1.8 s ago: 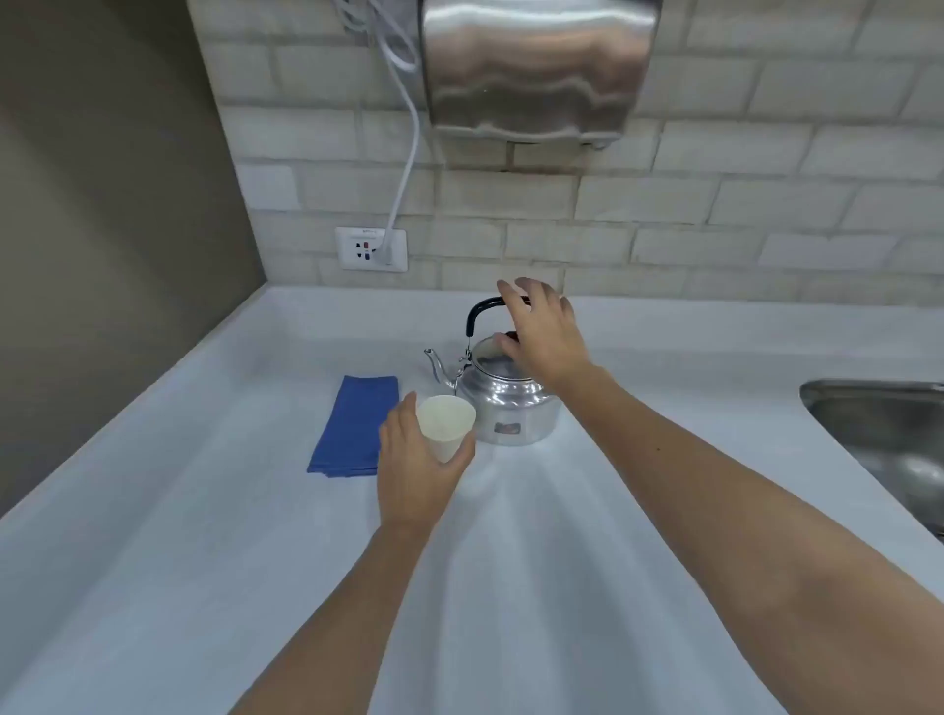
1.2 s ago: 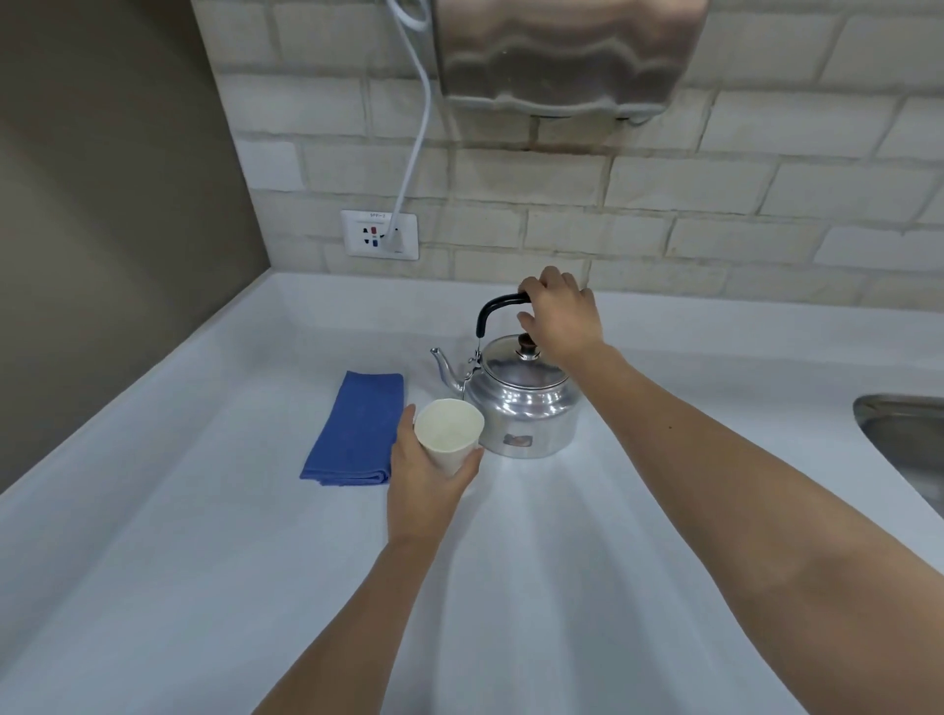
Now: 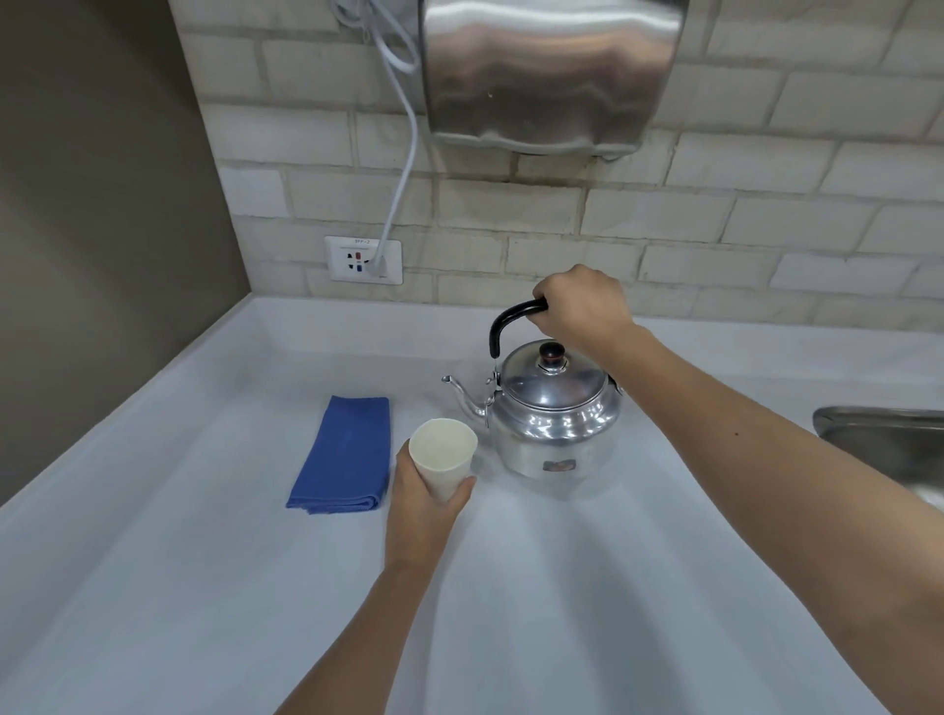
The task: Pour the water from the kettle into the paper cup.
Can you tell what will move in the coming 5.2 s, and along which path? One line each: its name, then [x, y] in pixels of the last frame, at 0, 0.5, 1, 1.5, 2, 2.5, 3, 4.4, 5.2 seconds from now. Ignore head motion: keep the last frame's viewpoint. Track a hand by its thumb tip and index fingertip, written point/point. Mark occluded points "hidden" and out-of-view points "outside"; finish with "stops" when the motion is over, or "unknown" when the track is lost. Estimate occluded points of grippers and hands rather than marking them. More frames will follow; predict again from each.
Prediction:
silver metal kettle with black handle: [553, 410] [568, 419] [570, 411] [578, 407] stops
right hand: [543, 308]/[552, 319] [529, 312]/[544, 323] [511, 310]/[521, 312] [506, 312]/[519, 311] [498, 306]/[509, 305] [498, 309]/[511, 307] [495, 307]/[506, 306] [500, 296]/[513, 303] [499, 296]/[510, 302]

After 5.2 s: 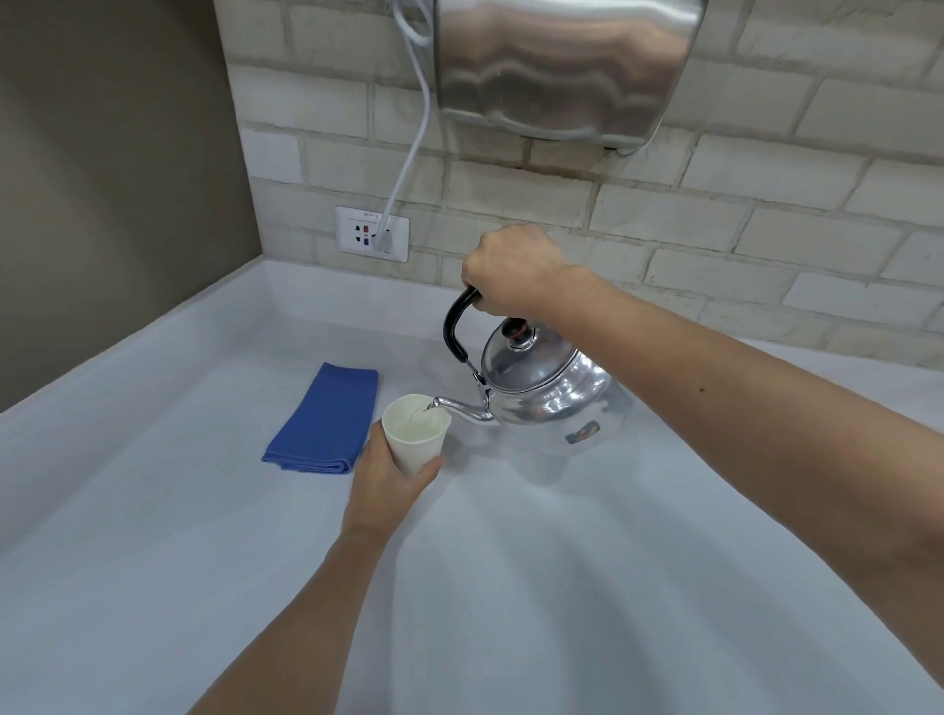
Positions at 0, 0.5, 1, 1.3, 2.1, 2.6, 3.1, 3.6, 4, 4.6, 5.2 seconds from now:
silver metal kettle with black handle: [547, 389] [547, 388] [545, 390] [546, 390] [547, 390] [546, 385] [547, 387] [548, 388] [548, 389] [550, 397] [557, 419]
right hand: [487, 277]/[495, 284] [486, 275]/[494, 282] [484, 275]/[492, 285] [483, 277]/[491, 281] [483, 276]/[491, 282] [480, 272]/[488, 277] [481, 274]/[491, 280] [482, 274]/[490, 277] [482, 275]/[488, 283] [492, 286]/[501, 292] [537, 316]/[539, 320]

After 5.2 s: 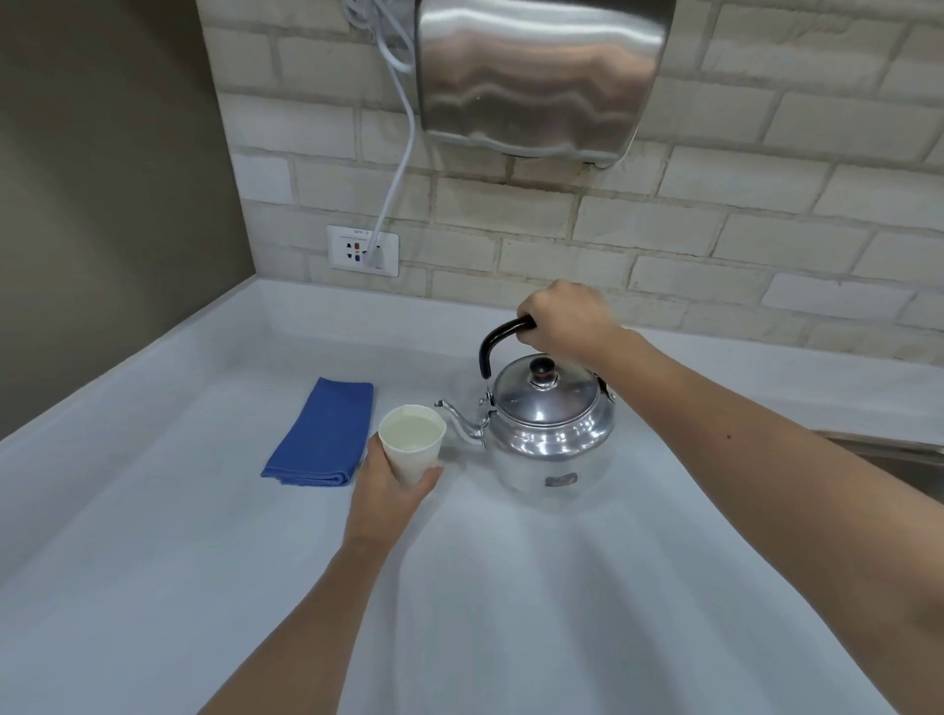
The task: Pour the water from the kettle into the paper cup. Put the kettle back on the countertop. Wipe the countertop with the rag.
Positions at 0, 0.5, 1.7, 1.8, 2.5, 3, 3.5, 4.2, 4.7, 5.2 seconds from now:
silver metal kettle with black handle: [549, 423] [519, 418] [478, 412] [479, 414] [478, 408] stops
left hand: [442, 468]/[395, 431] [430, 489]/[381, 452] [416, 498]/[373, 459] [417, 498]/[374, 459] [416, 498]/[374, 458] [402, 497]/[374, 462] [369, 492]/[363, 459] [334, 435]/[340, 420] [375, 430]/[371, 400] [341, 439]/[350, 405]
right hand: [525, 325]/[527, 328] [525, 322]/[527, 330] [486, 323]/[484, 329] [487, 325]/[486, 331] [485, 319]/[482, 326] [489, 333]/[488, 310] [505, 392]/[501, 358] [431, 530]/[460, 492] [420, 533]/[458, 490] [421, 529]/[457, 488]

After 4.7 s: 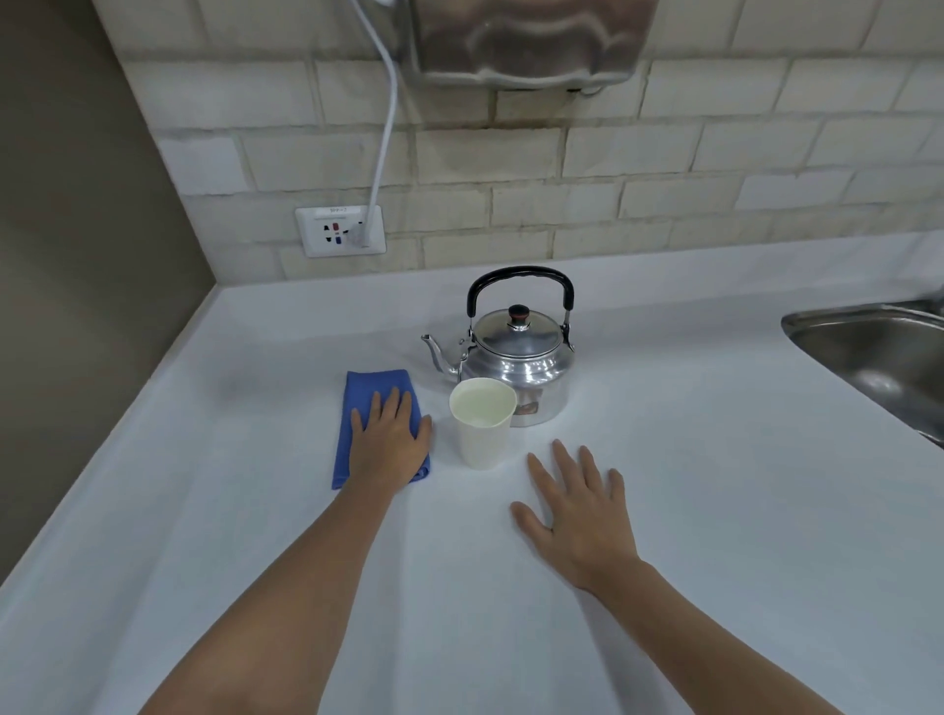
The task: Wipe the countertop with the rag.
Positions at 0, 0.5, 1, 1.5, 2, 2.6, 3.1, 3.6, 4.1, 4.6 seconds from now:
folded blue rag: [381, 427] [348, 437] [407, 417] [340, 444] [326, 475] [314, 516] [332, 550] [392, 593] [419, 593] [444, 566]
left hand: [423, 417]/[404, 389] [390, 436]/[385, 399] [440, 410]/[439, 381] [370, 431]/[350, 402] [360, 464]/[341, 429] [354, 501]/[336, 460] [374, 534]/[365, 485] [433, 586]/[438, 527] [465, 585]/[466, 525] [496, 550]/[480, 496]
right hand: [517, 502]/[532, 451] [516, 497]/[530, 449] [519, 497]/[531, 448] [519, 497]/[530, 449] [520, 495]/[530, 448] [523, 493]/[529, 449] [530, 491]/[529, 451] [534, 493]/[529, 452] [543, 491]/[532, 454] [555, 500]/[541, 460]

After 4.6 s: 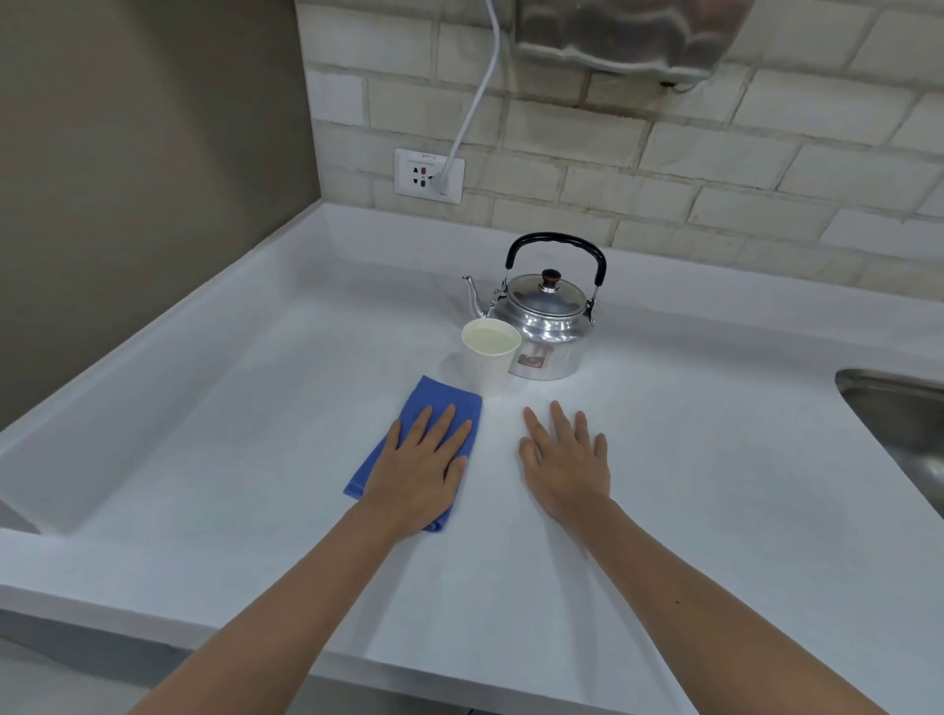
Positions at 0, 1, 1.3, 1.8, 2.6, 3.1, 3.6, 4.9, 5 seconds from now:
folded blue rag: [417, 453] [541, 465] [547, 454] [536, 447] [588, 474] [524, 466] [422, 453] [400, 352] [403, 353]
left hand: [460, 452]/[464, 410] [408, 411]/[410, 391] [406, 411]/[411, 392] [407, 406]/[410, 390] [408, 407]/[413, 387] [408, 407]/[411, 388] [367, 373]/[373, 361] [430, 340]/[420, 317] [436, 345]/[425, 320]
right hand: [527, 438]/[530, 406] [512, 455]/[538, 414] [512, 448]/[538, 405] [502, 442]/[526, 401] [556, 470]/[576, 426] [488, 473]/[501, 422] [385, 456]/[403, 406] [532, 406]/[544, 383] [531, 401]/[546, 376]

